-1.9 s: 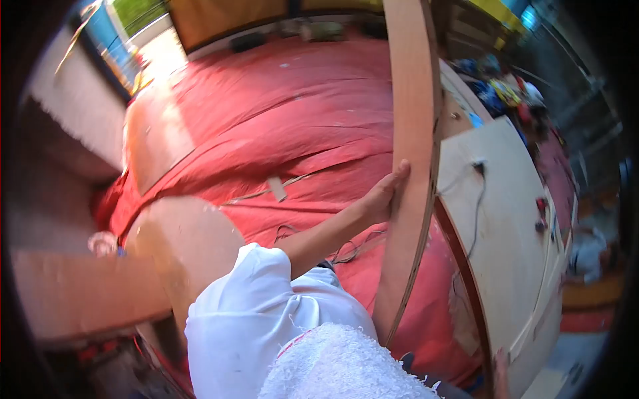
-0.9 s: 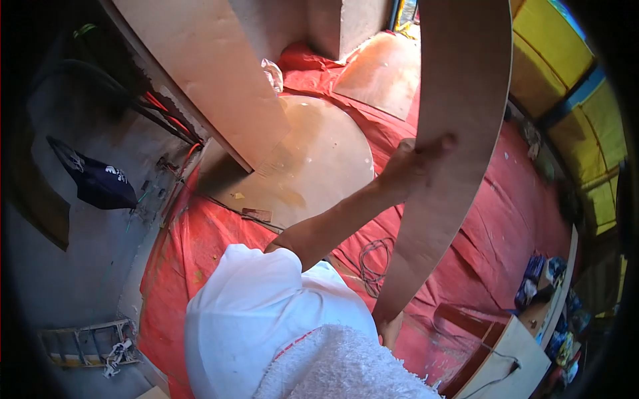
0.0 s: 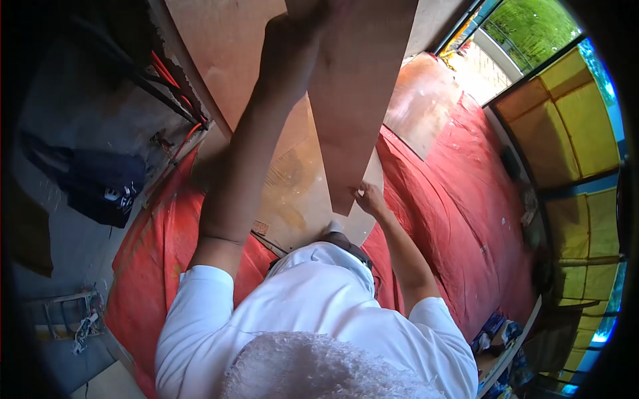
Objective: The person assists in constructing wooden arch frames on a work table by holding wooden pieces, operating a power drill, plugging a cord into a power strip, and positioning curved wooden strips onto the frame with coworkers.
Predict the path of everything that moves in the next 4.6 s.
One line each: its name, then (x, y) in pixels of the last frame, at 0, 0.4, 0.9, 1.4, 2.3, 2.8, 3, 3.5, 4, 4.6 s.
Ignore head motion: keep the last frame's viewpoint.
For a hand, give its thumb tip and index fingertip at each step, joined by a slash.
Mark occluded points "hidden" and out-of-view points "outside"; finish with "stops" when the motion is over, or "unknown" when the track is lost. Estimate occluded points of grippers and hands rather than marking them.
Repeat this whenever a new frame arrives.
long plywood plank: (354, 70) (368, 21) outside outside outside outside outside outside hidden hidden
left hand: outside/(329, 4) outside outside outside outside (323, 50)/(322, 51) (316, 90)/(312, 92) (388, 172)/(394, 177) (380, 189)/(384, 191) (382, 247)/(383, 240)
right hand: (352, 191)/(355, 187) (355, 114)/(357, 98) outside outside outside outside outside (335, 75)/(332, 75) (293, 126)/(292, 119) (256, 287)/(250, 282)

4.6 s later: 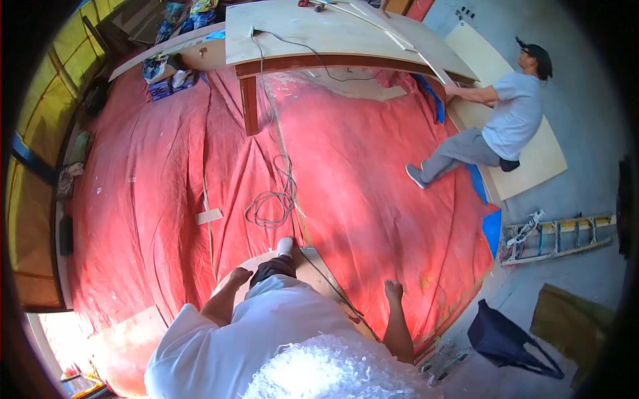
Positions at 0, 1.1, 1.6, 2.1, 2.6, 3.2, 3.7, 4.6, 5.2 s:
long plywood plank: (404, 36) (404, 36) (404, 36) (404, 36) (404, 36) (404, 36) (404, 36) (404, 36) (430, 59)
left hand: (253, 272)/(247, 276) (309, 131)/(302, 134) (308, 53)/(302, 49) (330, 39)/(325, 35) (328, 45)/(323, 42) (331, 43)/(325, 42) (331, 43)/(326, 41) (354, 47)/(351, 44) (353, 49)/(349, 46)
right hand: (385, 281)/(386, 284) (391, 136)/(389, 138) (380, 139)/(380, 143) (383, 93)/(384, 99) (374, 67)/(373, 74) (376, 60)/(374, 63) (379, 54)/(382, 51) (385, 53)/(389, 52) (412, 53)/(421, 54)

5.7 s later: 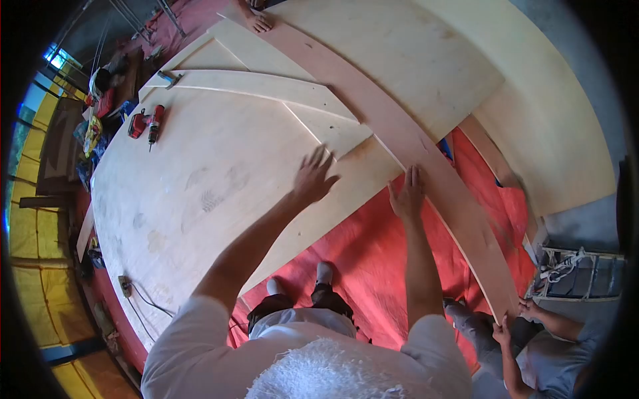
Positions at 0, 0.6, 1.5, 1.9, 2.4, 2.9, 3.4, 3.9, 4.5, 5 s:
long plywood plank: (419, 155) (422, 140) (334, 74) (376, 81) (383, 71) (387, 70) (396, 78) (404, 97) (419, 110) (437, 129)
left hand: (338, 178)/(332, 151) (376, 136)/(367, 113) (395, 167)/(394, 145) (318, 76)/(307, 67) (334, 87)/(325, 75) (362, 112)/(350, 97) (383, 134)/(381, 117) (334, 90)/(325, 76) (362, 112)/(345, 92) (383, 131)/(363, 115)
right hand: (390, 183)/(413, 167) (412, 203)/(430, 191) (345, 110)/(358, 105) (361, 132)/(373, 118) (380, 154)/(391, 138) (409, 176)/(418, 165) (339, 96)/(348, 92) (358, 119)/(364, 107) (437, 143)/(443, 160) (449, 168)/(450, 186)

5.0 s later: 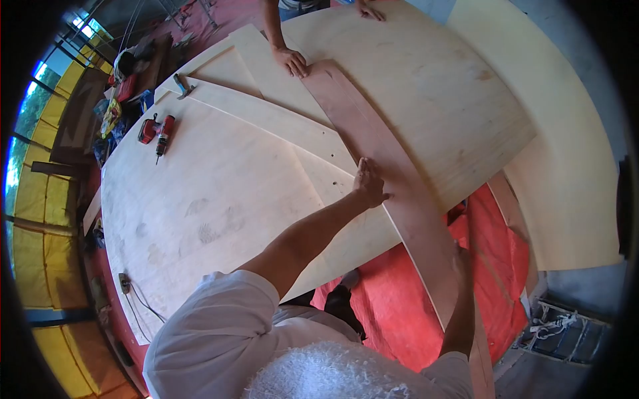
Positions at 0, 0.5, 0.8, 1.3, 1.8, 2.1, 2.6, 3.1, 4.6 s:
long plywood plank: (434, 264) (436, 274) (439, 282) (440, 282) (440, 321) (385, 349) (304, 319) (305, 351) outside
narrow plywood strip: hidden (461, 273) (492, 276) (490, 253) (508, 268) (505, 290) (490, 290) (493, 311) hidden
left hand: (392, 198)/(375, 173) (410, 244)/(399, 220) (414, 279)/(414, 250) (426, 262)/(441, 253) (426, 311)/(450, 299) (360, 320)/(379, 307) (265, 284)/(289, 275) (217, 283)/(243, 277) outside
right hand: (455, 241)/(453, 256) (474, 279)/(472, 291) (497, 272)/(495, 284) (485, 220)/(484, 231) (479, 225)/(476, 229) (463, 238)/(476, 230) (474, 249)/(485, 238) (346, 344)/(344, 345) outside

